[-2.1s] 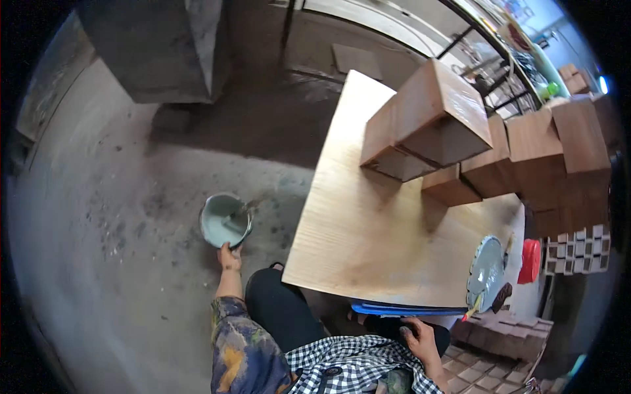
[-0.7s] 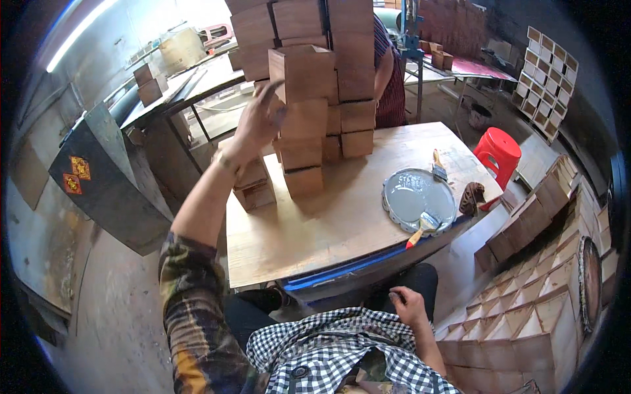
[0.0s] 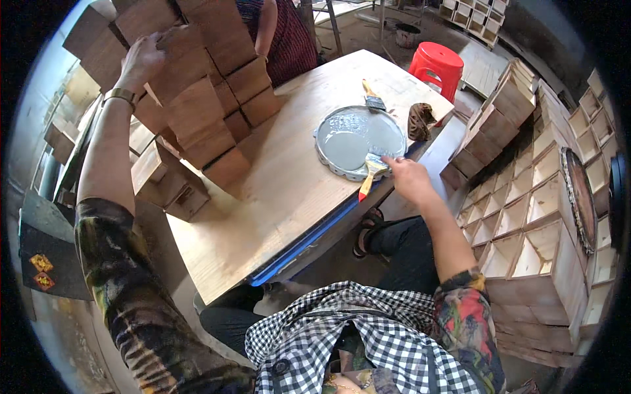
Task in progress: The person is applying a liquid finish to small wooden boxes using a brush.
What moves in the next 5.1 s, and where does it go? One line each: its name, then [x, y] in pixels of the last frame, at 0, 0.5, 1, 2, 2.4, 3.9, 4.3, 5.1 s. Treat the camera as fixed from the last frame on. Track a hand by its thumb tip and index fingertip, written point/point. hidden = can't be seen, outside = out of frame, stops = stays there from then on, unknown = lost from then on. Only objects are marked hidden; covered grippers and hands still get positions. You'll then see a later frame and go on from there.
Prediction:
small wooden box: [179, 61] [195, 121] [265, 216] [267, 221] [269, 221] [271, 239] [271, 239] [263, 241]
paintbrush with red-tipped yellow handle: [372, 173] [373, 173] [405, 153] [402, 164] [405, 166] [222, 231] [260, 176] [252, 171]
left hand: [157, 51]/[158, 35] [149, 172]/[154, 158] [246, 241]/[245, 235] [259, 248]/[256, 240] [260, 247]/[258, 242] [247, 265]/[248, 254] [248, 265]/[250, 254] [242, 265]/[245, 255]
right hand: [398, 175]/[387, 160] [376, 191]/[365, 180] [420, 149]/[422, 152] [421, 160]/[420, 162] [422, 163]/[420, 166] [208, 202]/[216, 206] [247, 142]/[253, 151] [235, 140]/[243, 149]

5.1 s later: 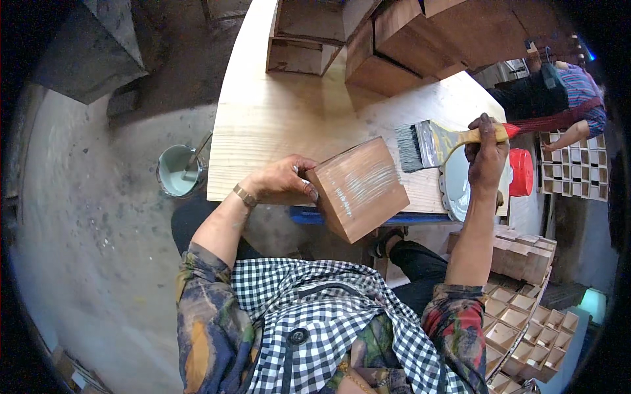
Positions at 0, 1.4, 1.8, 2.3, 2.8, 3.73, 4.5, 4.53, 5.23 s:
small wooden box: [358, 189] [358, 188] [355, 188] [357, 185] [358, 188] [382, 196] [353, 202] stops
paintbrush with red-tipped yellow handle: [449, 143] [462, 196] [427, 213] [415, 222] [474, 206] [455, 225] [448, 204] [451, 206] [457, 189]
left hand: [316, 197]/[325, 186] [315, 197]/[325, 183] [317, 196]/[327, 185] [313, 193]/[318, 182] [304, 169]/[319, 162] [366, 153]/[362, 159] [329, 161]/[332, 164] [330, 161]/[332, 164] [324, 159]/[327, 162]
right hand: [485, 117]/[474, 128] [502, 187]/[489, 194] [468, 203]/[459, 203] [455, 208]/[447, 209] [508, 203]/[496, 203] [484, 235]/[475, 232] [479, 187]/[468, 192] [482, 188]/[470, 193] [481, 168]/[470, 172]

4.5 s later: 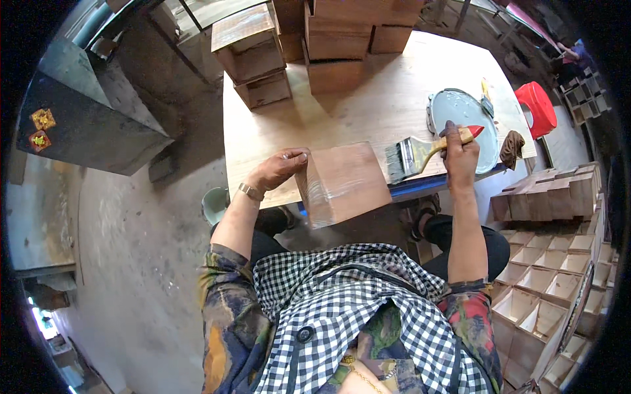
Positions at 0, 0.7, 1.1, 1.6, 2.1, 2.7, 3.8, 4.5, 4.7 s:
small wooden box: [342, 184] [342, 184] [340, 187] [339, 185] [337, 185] [334, 185] [345, 182] [348, 167] [359, 165]
paintbrush with red-tipped yellow handle: [427, 153] [423, 134] [374, 137] [377, 173] [412, 173] [405, 182] [467, 162] [486, 169] [491, 173]
left hand: [305, 156]/[313, 159] [302, 157]/[311, 159] [302, 158]/[311, 161] [300, 155]/[308, 159] [299, 156]/[306, 162] [297, 158]/[305, 163] [302, 159]/[309, 160] [360, 128]/[348, 133] [362, 129]/[356, 131]
right hand: [448, 122]/[441, 132] [433, 103]/[429, 113] [390, 103]/[389, 111] [410, 142]/[402, 151] [438, 154]/[431, 158] [431, 159]/[426, 159] [498, 146]/[490, 147] [509, 170]/[503, 172] [504, 178]/[499, 179]

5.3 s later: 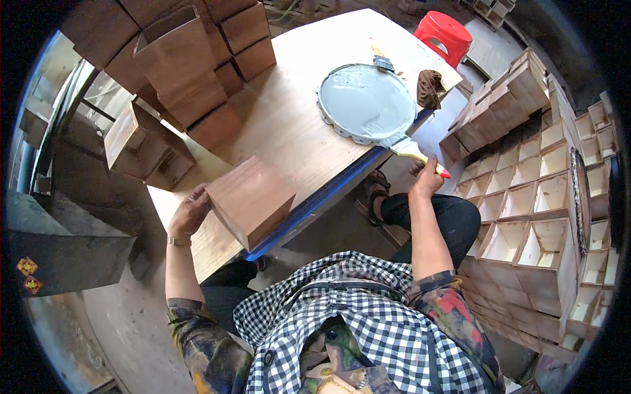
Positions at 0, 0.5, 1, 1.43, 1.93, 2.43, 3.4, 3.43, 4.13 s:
small wooden box: [250, 201] [238, 227] [238, 229] [240, 227] [241, 226] [241, 227] stops
paintbrush with red-tipped yellow handle: [414, 153] [355, 143] [258, 195] [294, 179] [321, 183] [298, 173] [292, 184] [290, 189] [305, 195]
left hand: [207, 189]/[215, 188] [206, 205]/[210, 200] [206, 208]/[214, 202] [207, 207]/[213, 201] [205, 209]/[211, 202] [204, 211]/[210, 205] [211, 209]/[217, 204] stops
right hand: [433, 156]/[426, 158] [395, 124]/[387, 129] [276, 154]/[277, 166] [309, 147]/[307, 157] [334, 149]/[332, 157] [303, 138]/[304, 150] [320, 142]/[315, 156] [318, 145]/[313, 160] [317, 159]/[318, 166]

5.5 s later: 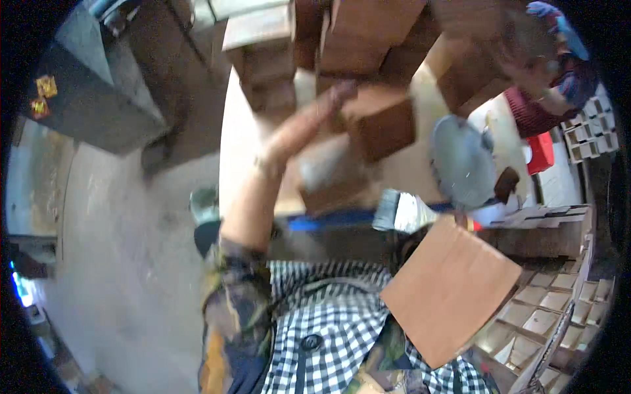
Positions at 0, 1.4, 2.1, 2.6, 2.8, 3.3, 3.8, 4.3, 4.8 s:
paintbrush with red-tipped yellow handle: [419, 215] [485, 255] [476, 243] [472, 241] [470, 241] [470, 243] [475, 243] stops
small wooden box: [451, 291] [435, 229] [401, 68] [415, 76] [413, 78] [431, 118] stops
small wooden box: hidden [440, 104] [440, 104] [440, 104] [440, 104] [440, 104] [436, 107] [448, 103] [454, 105]
left hand: [328, 104]/[337, 87] [432, 180]/[441, 170] [365, 56]/[369, 60] [397, 68]/[398, 74] [397, 69]/[391, 68] [462, 90]/[466, 83] [450, 93]/[450, 83] [461, 92]/[462, 89] [466, 98]/[461, 90]
right hand: [471, 207]/[463, 208] [480, 241]/[479, 238] [492, 252]/[488, 250] stops

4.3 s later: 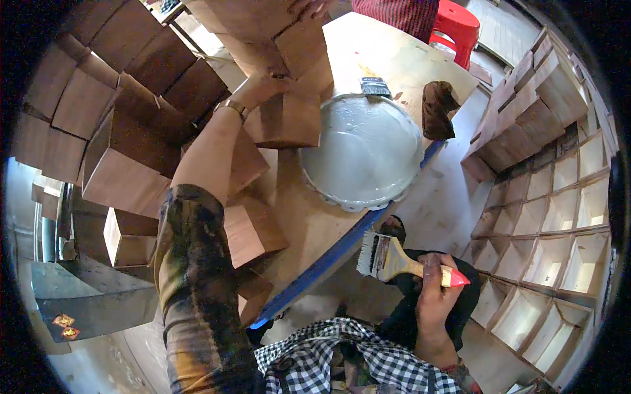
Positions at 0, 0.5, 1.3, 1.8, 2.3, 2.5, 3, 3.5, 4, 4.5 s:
paintbrush with red-tipped yellow handle: [404, 262] [406, 262] [407, 261] [415, 254] [459, 199] [452, 189] [447, 182] [435, 184] [441, 196] [430, 169]
small wooden box: [284, 116] [287, 113] [273, 106] [282, 111] [299, 111] [308, 115] [318, 109] [329, 108] [325, 91] [314, 92]
left hand: [290, 86]/[291, 79] [295, 88]/[289, 83] [233, 93]/[239, 88] [228, 90]/[232, 92] [243, 86]/[248, 90] [256, 86]/[262, 89] [280, 73]/[286, 76] [297, 71]/[302, 75] [284, 65]/[287, 67] [249, 74]/[257, 74]
right hand: [428, 260]/[426, 260] [430, 260]/[429, 259] [428, 257]/[426, 256] [435, 252]/[433, 247] [493, 196]/[488, 196] [491, 176]/[481, 181] [471, 179]/[465, 179] [459, 183]/[457, 183] [461, 192]/[462, 190] [444, 154]/[444, 158]

